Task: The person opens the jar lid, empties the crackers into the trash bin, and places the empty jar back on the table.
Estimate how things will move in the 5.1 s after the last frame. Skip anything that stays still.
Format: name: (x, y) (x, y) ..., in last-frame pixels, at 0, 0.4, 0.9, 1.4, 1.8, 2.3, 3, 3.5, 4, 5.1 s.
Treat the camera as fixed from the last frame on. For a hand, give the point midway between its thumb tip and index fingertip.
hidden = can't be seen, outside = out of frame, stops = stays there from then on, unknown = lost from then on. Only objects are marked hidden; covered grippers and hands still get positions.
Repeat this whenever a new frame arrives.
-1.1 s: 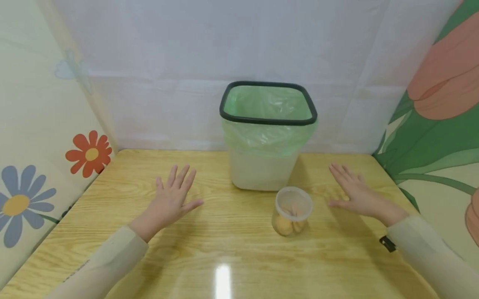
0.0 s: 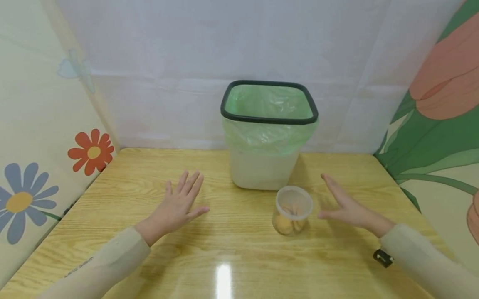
left hand: (197, 192) (200, 195) (205, 200) (207, 201) (212, 202) (220, 203) (231, 206) (240, 205) unknown
right hand: (312, 194) (307, 198) (302, 201) (299, 204) (297, 206) (294, 205) (287, 209) stops

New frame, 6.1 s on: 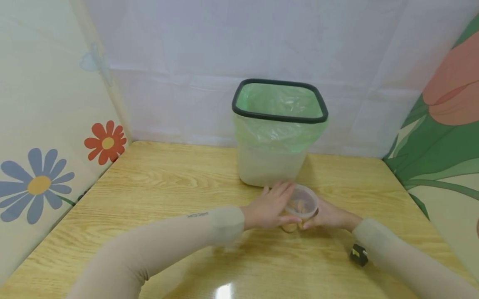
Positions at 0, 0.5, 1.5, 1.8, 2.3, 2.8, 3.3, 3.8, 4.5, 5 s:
left hand: (290, 201) (299, 205) (305, 214) (305, 214) unknown

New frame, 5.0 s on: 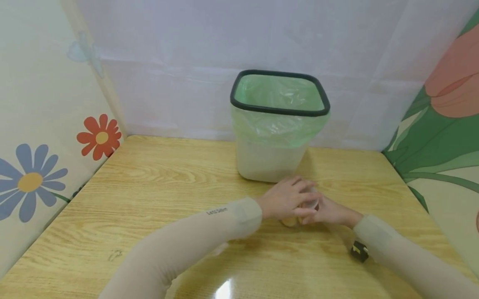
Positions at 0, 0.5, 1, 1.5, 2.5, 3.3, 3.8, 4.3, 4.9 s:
left hand: (309, 206) (310, 204) (311, 203) (311, 201) (311, 199) (312, 197) (312, 195) (315, 196) (308, 205)

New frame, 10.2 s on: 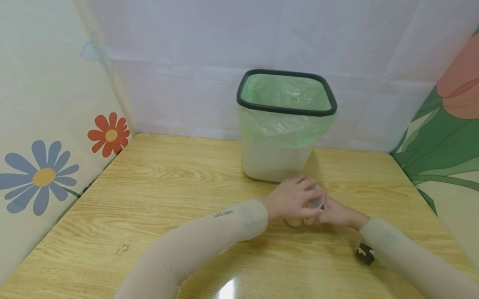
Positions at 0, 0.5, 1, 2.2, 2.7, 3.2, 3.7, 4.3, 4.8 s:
left hand: (316, 203) (316, 202) (316, 201) (317, 198) (317, 197) (317, 196) (307, 197) (302, 200) (304, 205)

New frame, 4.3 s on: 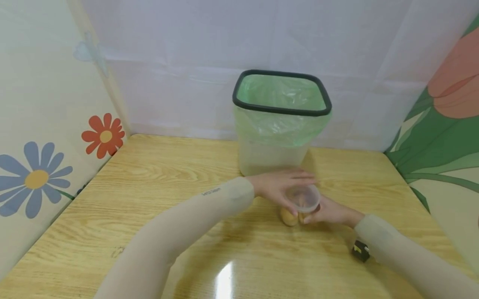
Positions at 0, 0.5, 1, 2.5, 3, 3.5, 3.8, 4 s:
left hand: (298, 199) (300, 205) (301, 205) (305, 203) (306, 202) stops

